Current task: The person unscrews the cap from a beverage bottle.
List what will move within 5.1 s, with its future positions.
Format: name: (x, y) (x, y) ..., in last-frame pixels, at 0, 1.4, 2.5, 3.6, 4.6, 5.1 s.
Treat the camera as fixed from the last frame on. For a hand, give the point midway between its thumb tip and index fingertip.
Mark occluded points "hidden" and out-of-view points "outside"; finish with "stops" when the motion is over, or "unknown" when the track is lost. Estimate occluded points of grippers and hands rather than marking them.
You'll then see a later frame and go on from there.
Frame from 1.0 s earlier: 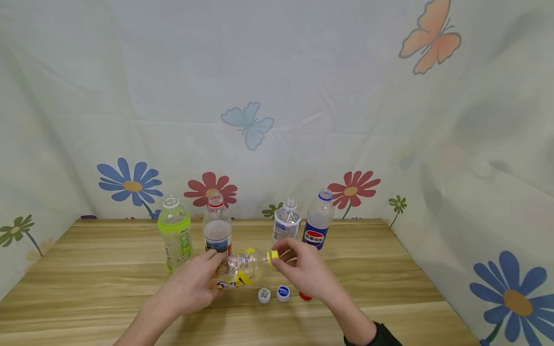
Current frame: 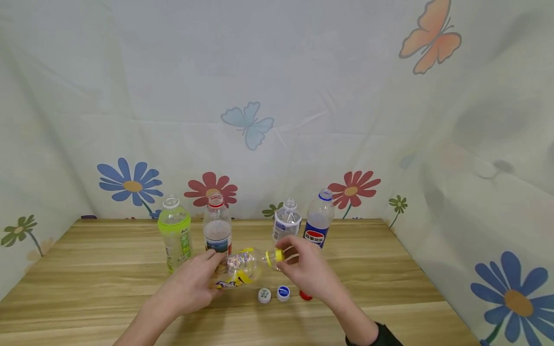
clear bottle with yellow label: (231, 271) (229, 264) (229, 263) (229, 260) (242, 251) (249, 246)
yellow bottle cap: (280, 256) (331, 256) (339, 282) (346, 293) stops
left hand: (232, 271) (230, 267) (232, 266) (236, 261) (249, 250) (255, 243)
right hand: (280, 254) (330, 255) (344, 278) (341, 279) (327, 269) (325, 270)

